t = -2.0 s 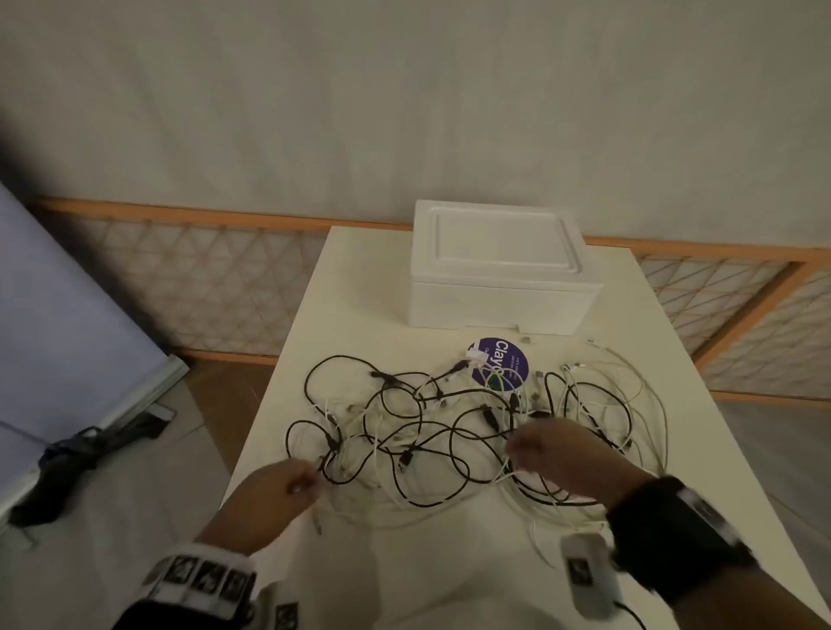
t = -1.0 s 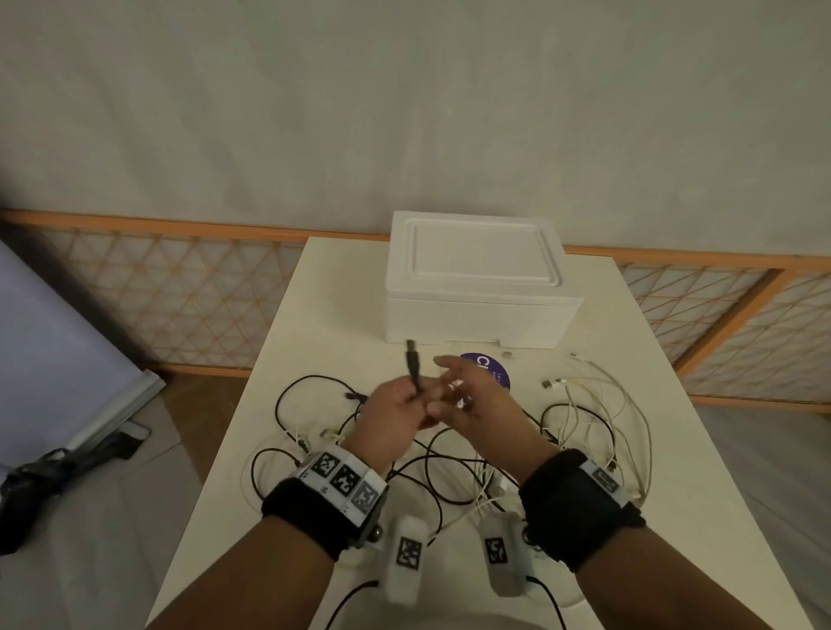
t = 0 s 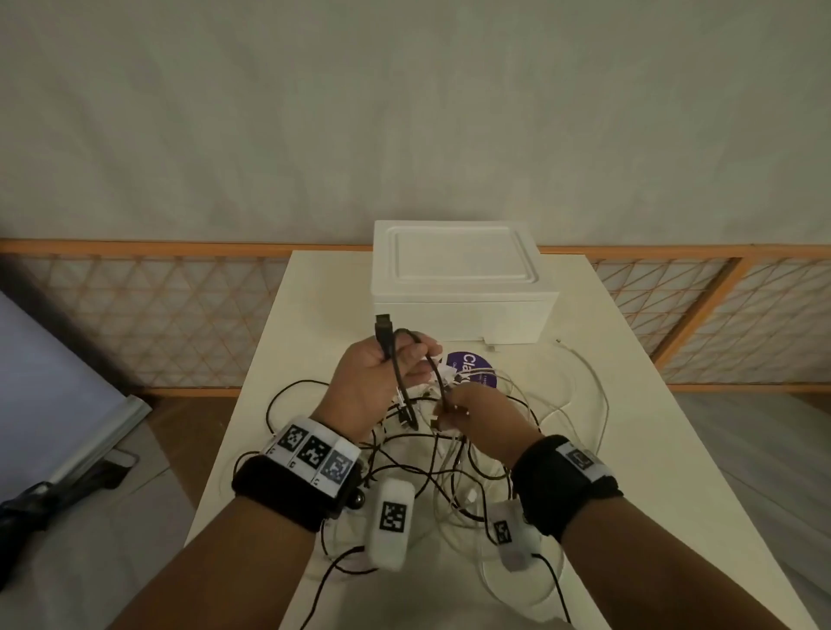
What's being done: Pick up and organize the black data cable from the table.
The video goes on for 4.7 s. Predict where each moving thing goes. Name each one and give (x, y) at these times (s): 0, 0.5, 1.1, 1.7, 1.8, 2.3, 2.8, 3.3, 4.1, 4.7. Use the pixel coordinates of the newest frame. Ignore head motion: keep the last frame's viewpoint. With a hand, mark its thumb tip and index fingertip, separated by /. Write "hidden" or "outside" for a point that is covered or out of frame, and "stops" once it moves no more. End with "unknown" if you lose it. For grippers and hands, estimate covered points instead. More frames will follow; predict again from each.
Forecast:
black USB cable: (418, 364) (456, 428) (469, 447) (534, 444) (536, 436) (510, 359) (449, 311) (378, 322) (435, 403) (404, 339)
tangle of black and white cables: (428, 455) (443, 453) (433, 458) (438, 455) (440, 453) (425, 455) (422, 441) (408, 453) (422, 449) (404, 449)
left hand: (420, 345)/(435, 347) (457, 365)/(469, 373) (437, 334)/(455, 339) (456, 371)/(460, 373) (445, 356)/(454, 360) (434, 348)/(441, 357) (352, 287)/(371, 291) (287, 252)/(299, 258) (433, 365)/(434, 349) (386, 318)/(382, 315)
right hand: (440, 416)/(437, 417) (464, 350)/(453, 338) (448, 376)/(451, 373) (446, 346)/(441, 351) (440, 345)/(447, 345) (438, 375)/(435, 357) (486, 391)/(480, 393) (446, 392)/(444, 389) (440, 352)/(431, 354) (443, 376)/(437, 359)

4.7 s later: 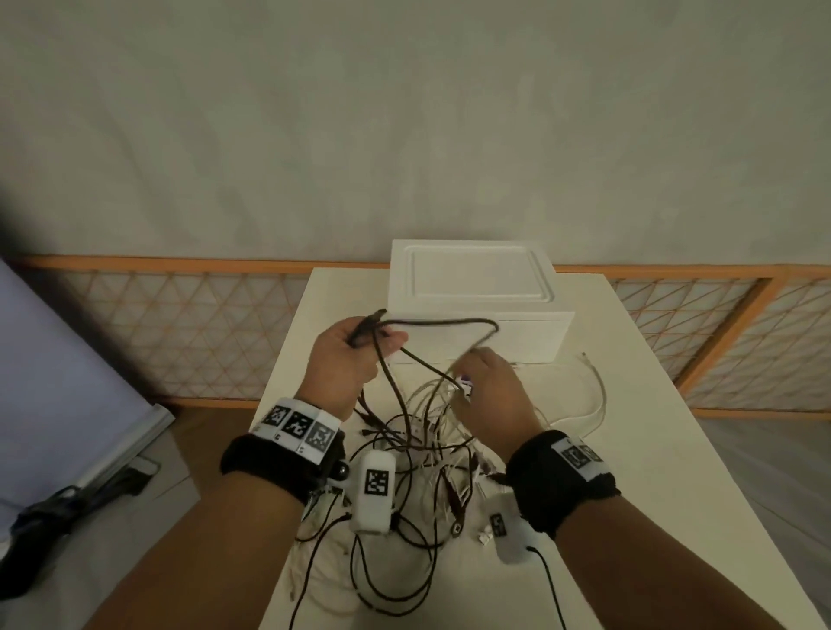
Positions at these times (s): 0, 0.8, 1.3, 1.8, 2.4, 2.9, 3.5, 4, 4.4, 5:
black USB cable: (415, 357) (434, 396) (447, 395) (480, 455) (397, 378) (366, 461) (481, 434) (483, 403) (441, 419) (426, 450)
tangle of black and white cables: (415, 468) (434, 454) (436, 453) (402, 476) stops
left hand: (399, 336)/(395, 334) (446, 388)/(442, 354) (445, 397)/(440, 376) (358, 412)/(346, 386) (261, 384)/(258, 382) (323, 364)/(324, 393) (290, 367)/(309, 391) (353, 375)/(374, 400) (310, 395)/(295, 436) (399, 394)/(410, 385)
right hand: (455, 395)/(450, 378) (447, 338)/(439, 341) (461, 316)/(463, 328) (617, 346)/(594, 332) (466, 378)/(494, 404) (394, 421)/(394, 363) (380, 432)/(387, 434) (449, 413)/(461, 416) (490, 423)/(517, 437) (457, 415)/(472, 420)

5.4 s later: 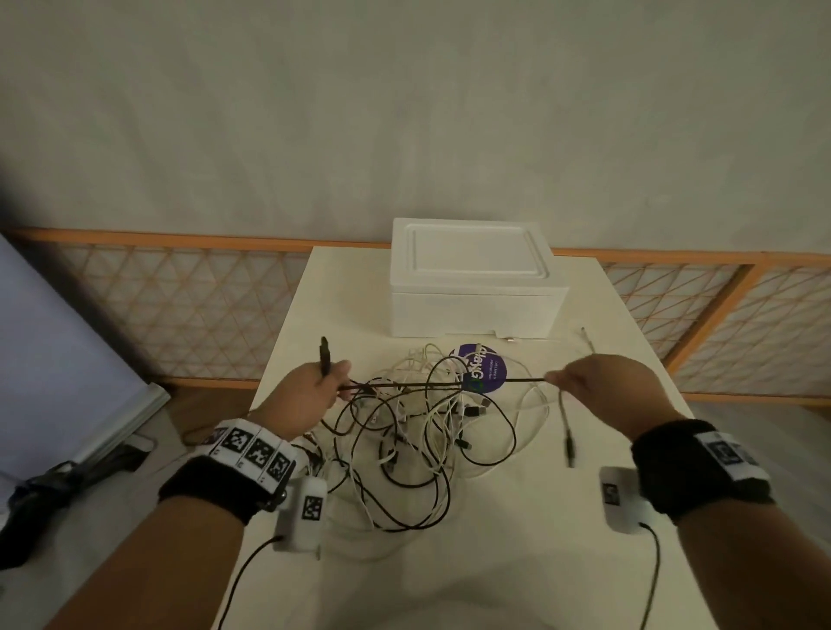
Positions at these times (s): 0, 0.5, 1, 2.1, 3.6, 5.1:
black USB cable: (448, 383) (390, 406) (371, 349) (461, 483) (443, 426) (453, 414)
flat white USB cable: hidden hidden hidden (458, 412) (404, 361) (442, 352)
left hand: (349, 355)/(352, 394) (353, 283)/(397, 273) (242, 306)/(267, 353) (382, 402)/(390, 411) (399, 358)/(402, 364) (410, 344)/(417, 349)
right hand: (546, 369)/(577, 393) (400, 383)/(403, 336) (386, 345)/(400, 357) (476, 404)/(476, 404) (407, 340)/(400, 337) (410, 335)/(420, 322)

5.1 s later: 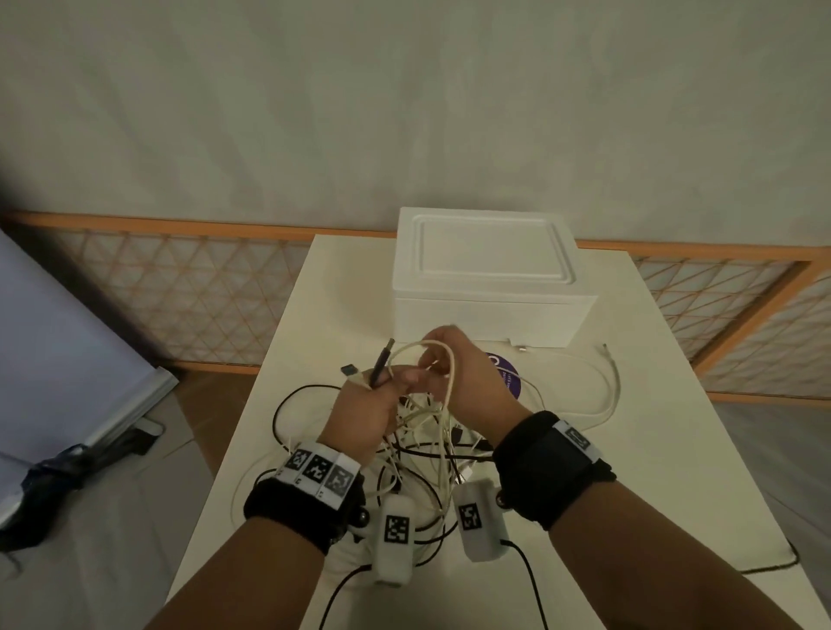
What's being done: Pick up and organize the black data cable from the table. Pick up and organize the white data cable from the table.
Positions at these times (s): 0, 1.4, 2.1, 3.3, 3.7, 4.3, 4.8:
black USB cable: (454, 456) (491, 478) (525, 512) (451, 521) (444, 505) (528, 533) (514, 531)
flat white USB cable: (444, 383) (451, 348) (488, 295) (479, 521) (421, 629) (421, 614) (515, 592)
left hand: (408, 370)/(416, 376) (413, 403)/(408, 400) (406, 428)/(395, 445) (131, 501)/(124, 532) (273, 477)/(277, 519) (373, 433)/(429, 467) (308, 457)/(296, 493)
right hand: (407, 364)/(420, 348) (544, 288)/(523, 282) (636, 218)/(619, 222) (625, 466)/(659, 513) (473, 503)/(479, 474) (396, 514)/(390, 526) (563, 528)/(590, 536)

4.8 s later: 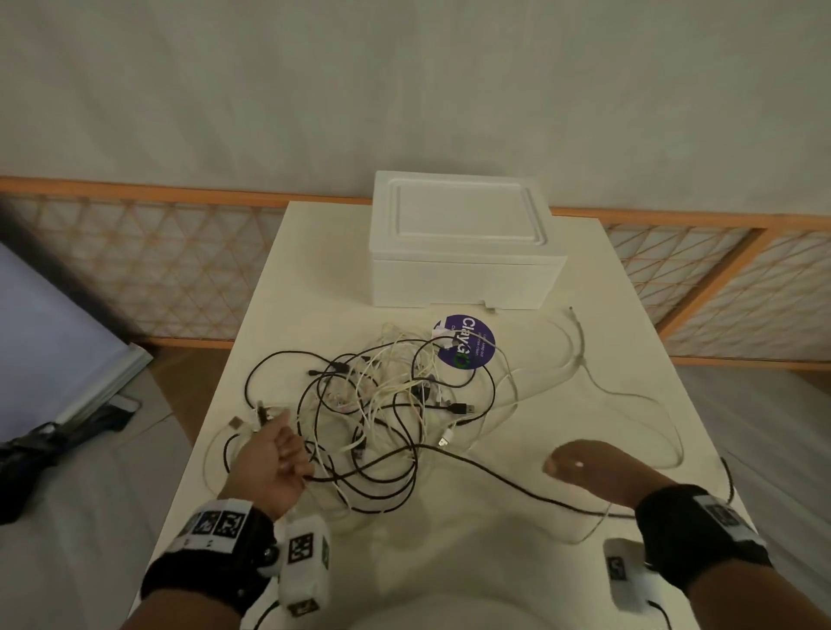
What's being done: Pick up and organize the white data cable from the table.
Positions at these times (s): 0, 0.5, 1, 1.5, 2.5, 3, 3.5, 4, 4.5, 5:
black USB cable: (487, 470) (465, 469) (479, 449) (460, 440) (458, 413) (474, 467) (438, 457) (471, 452) (419, 422) (418, 421)
flat white USB cable: (487, 522) (476, 563) (472, 559) (468, 542) (485, 496) (483, 538) (461, 545) (463, 536) (466, 512) (653, 462)
thin white USB cable: hidden (429, 396) (427, 361) (433, 397) (430, 445) (435, 430) (422, 387) (435, 386) (419, 403) (421, 379)
left hand: (290, 412)/(279, 443) (375, 412)/(375, 432) (410, 386)/(424, 388) (416, 393)/(424, 396) (377, 380)/(374, 388) (406, 405)/(403, 425) (428, 394)/(423, 394) (413, 373)/(410, 394) (398, 372)/(404, 376) (426, 373)/(431, 379)
right hand: (531, 465)/(555, 474) (439, 411)/(435, 416) (437, 393)/(442, 397) (438, 406)/(470, 406) (472, 453)/(449, 456) (464, 414)/(448, 420) (422, 404)/(421, 398) (445, 376)/(450, 391) (434, 426)/(443, 429) (419, 384)/(421, 370)

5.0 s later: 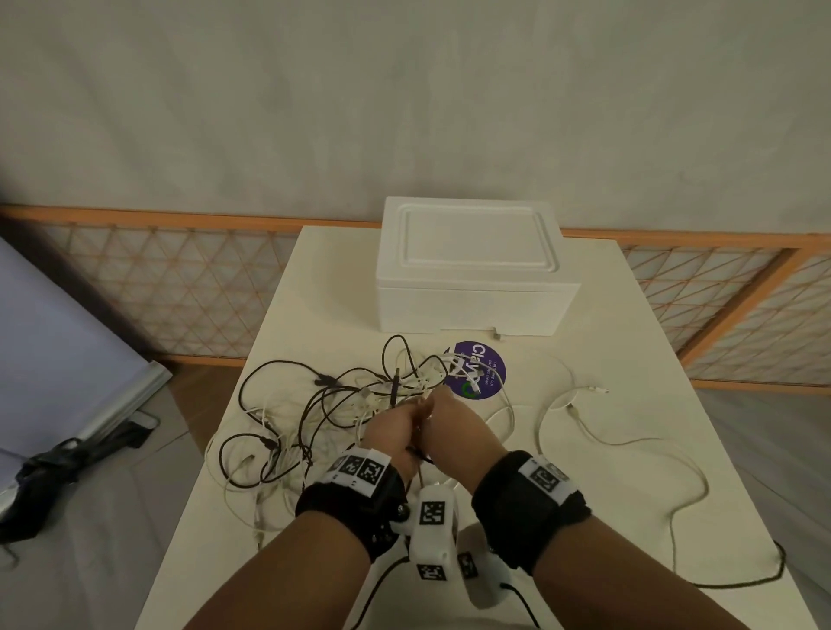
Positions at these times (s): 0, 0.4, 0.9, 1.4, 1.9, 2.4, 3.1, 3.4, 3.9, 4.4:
black USB cable: (422, 457) (428, 452) (478, 419) (424, 450) (489, 419) (407, 451) (375, 453) (420, 499) (417, 528) (429, 502)
flat white USB cable: (675, 513) (670, 518) (517, 542) (454, 537) (455, 530) (432, 539) (382, 464) (407, 508) (421, 598) (420, 563)
thin white USB cable: (426, 413) (423, 419) (465, 435) (416, 408) (432, 368) (393, 399) (382, 461) (434, 507) (439, 565) (401, 579)
white USB cable: hidden hidden hidden hidden hidden hidden hidden (456, 473) (426, 485) (406, 443)
left hand: (431, 406)/(436, 413) (429, 397)/(428, 408) (385, 376)/(392, 382) (417, 394)/(420, 404) (396, 366)/(389, 373) (378, 367)/(395, 379) (338, 368)/(323, 419) (187, 457)/(175, 492) (279, 470)/(279, 500) (319, 436)/(319, 440)
right hand: (422, 419)/(425, 404) (434, 431)/(435, 403) (506, 447)/(503, 454) (419, 406)/(411, 399) (464, 375)/(468, 376) (396, 403)/(391, 394) (364, 477)/(363, 445) (526, 480)/(560, 518) (438, 466)/(422, 454) (405, 453)/(420, 447)

